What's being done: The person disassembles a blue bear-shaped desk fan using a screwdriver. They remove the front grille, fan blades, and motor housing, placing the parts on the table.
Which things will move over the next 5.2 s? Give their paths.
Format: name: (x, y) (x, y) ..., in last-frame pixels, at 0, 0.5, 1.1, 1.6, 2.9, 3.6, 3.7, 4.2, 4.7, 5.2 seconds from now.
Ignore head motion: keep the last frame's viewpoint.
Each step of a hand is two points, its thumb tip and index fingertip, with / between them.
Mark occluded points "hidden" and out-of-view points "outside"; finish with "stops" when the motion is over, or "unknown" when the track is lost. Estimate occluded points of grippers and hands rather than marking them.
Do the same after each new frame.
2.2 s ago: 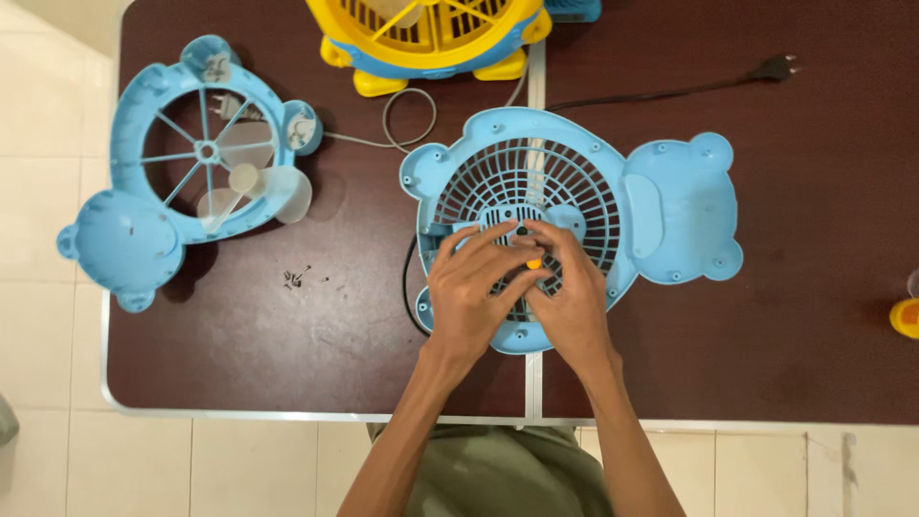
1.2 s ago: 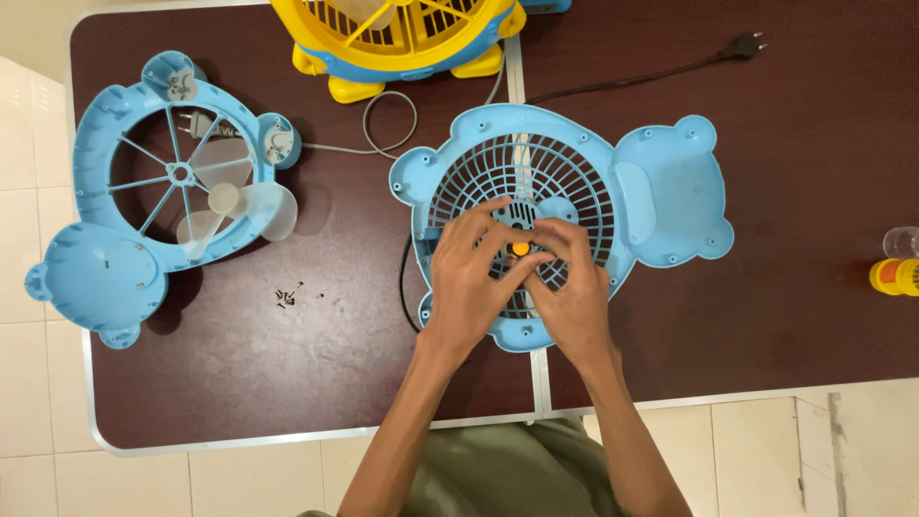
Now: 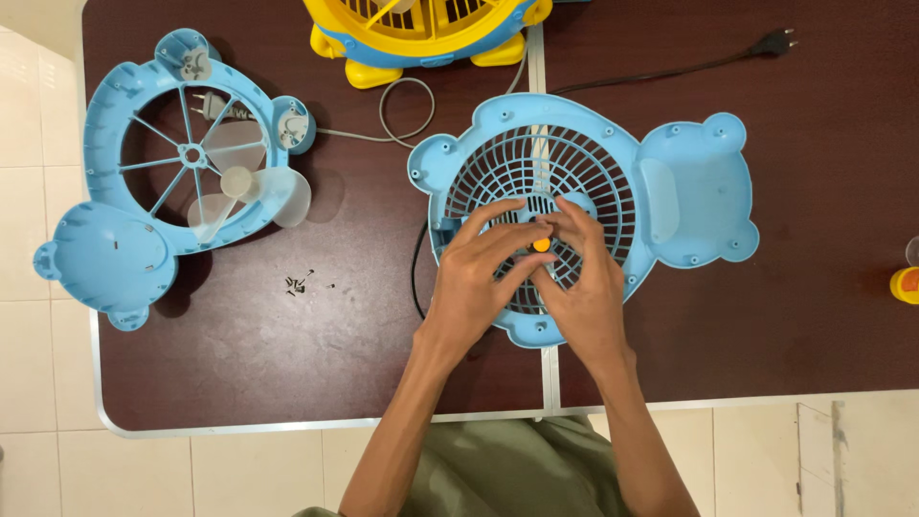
black and orange screwdriver: (541, 244) (542, 241) (550, 238) (541, 232) (540, 242) (540, 231) (540, 233) (543, 229) (556, 226) (581, 220)
left hand: (547, 262)/(545, 229) (542, 262)/(542, 229) (548, 258)/(548, 224) (542, 254)/(548, 212) (550, 260)/(535, 228) (543, 255)/(546, 211) (540, 252)/(546, 215) (546, 251)/(544, 216) (509, 233)/(515, 172) (516, 259)/(525, 183)
right hand: (532, 261)/(561, 203) (537, 263)/(559, 197) (540, 258)/(561, 192) (543, 252)/(553, 222) (525, 260)/(549, 195) (534, 251)/(559, 192) (535, 254)/(560, 193) (538, 249)/(563, 187) (545, 236)/(575, 182) (567, 227)/(615, 175)

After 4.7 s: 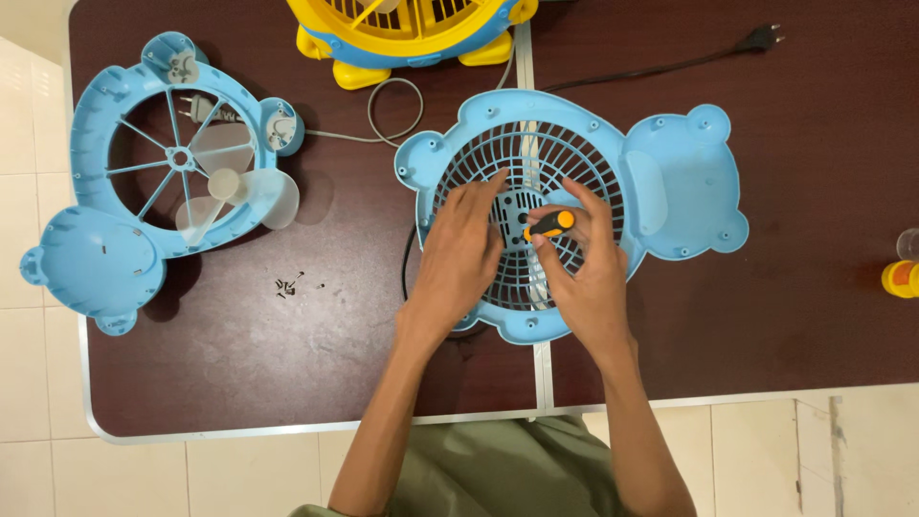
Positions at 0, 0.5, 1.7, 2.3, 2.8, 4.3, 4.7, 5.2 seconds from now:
black and orange screwdriver: (546, 225) (570, 219) (542, 226) (537, 226) (529, 229) (592, 199) (557, 190) (377, 199)
blue slotted motor cover: (518, 215) (518, 215) (517, 211) (513, 209) (510, 206) (463, 207) (344, 236) (171, 285)
left hand: (500, 233)/(505, 171) (508, 259)/(515, 183) (499, 258)/(512, 186) (505, 257)/(506, 185) (507, 255)/(506, 185) (490, 253)/(465, 156) (426, 263)/(381, 167) (316, 290)/(246, 219)
right hand: (535, 235)/(564, 182) (557, 226)/(603, 174) (533, 238)/(549, 201) (528, 238)/(537, 206) (523, 242)/(520, 207) (622, 195)/(645, 179) (582, 181)/(601, 162) (373, 223)/(354, 223)

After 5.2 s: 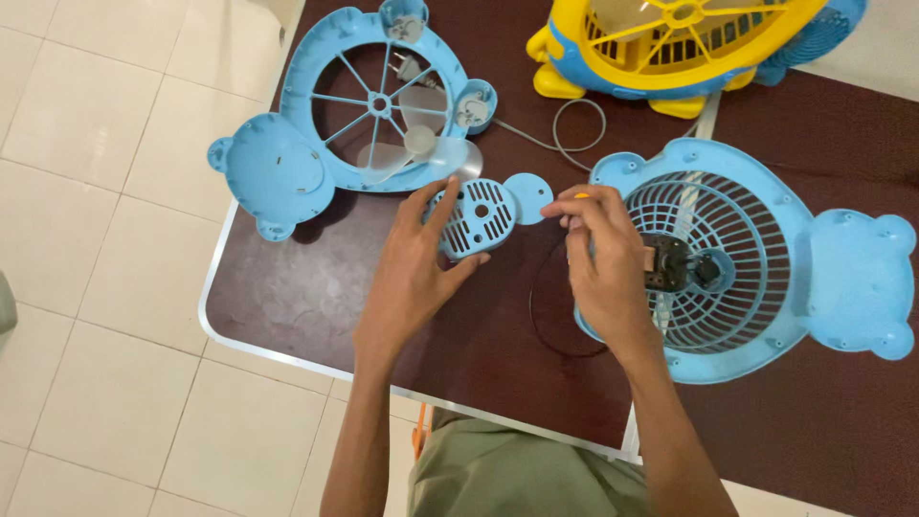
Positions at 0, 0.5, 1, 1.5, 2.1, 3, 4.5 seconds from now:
black and orange screwdriver: (582, 198) (514, 219) (508, 217) (503, 220) (498, 223) (504, 223) hidden
blue slotted motor cover: (482, 213) (439, 242) (431, 243) (429, 246) (419, 247) (413, 241) (442, 227)
left hand: (482, 261)/(455, 176) (448, 282)/(412, 217) (410, 251)/(400, 232) (391, 252)/(380, 223) (372, 253)/(372, 233) (364, 245)/(367, 225) (401, 236)/(402, 215)
right hand: (568, 219)/(548, 212) (489, 250)/(484, 215) (481, 238)/(480, 234) (476, 225)/(476, 217) (476, 224)/(476, 219) (477, 219)/(473, 208) (466, 214)/(470, 191)

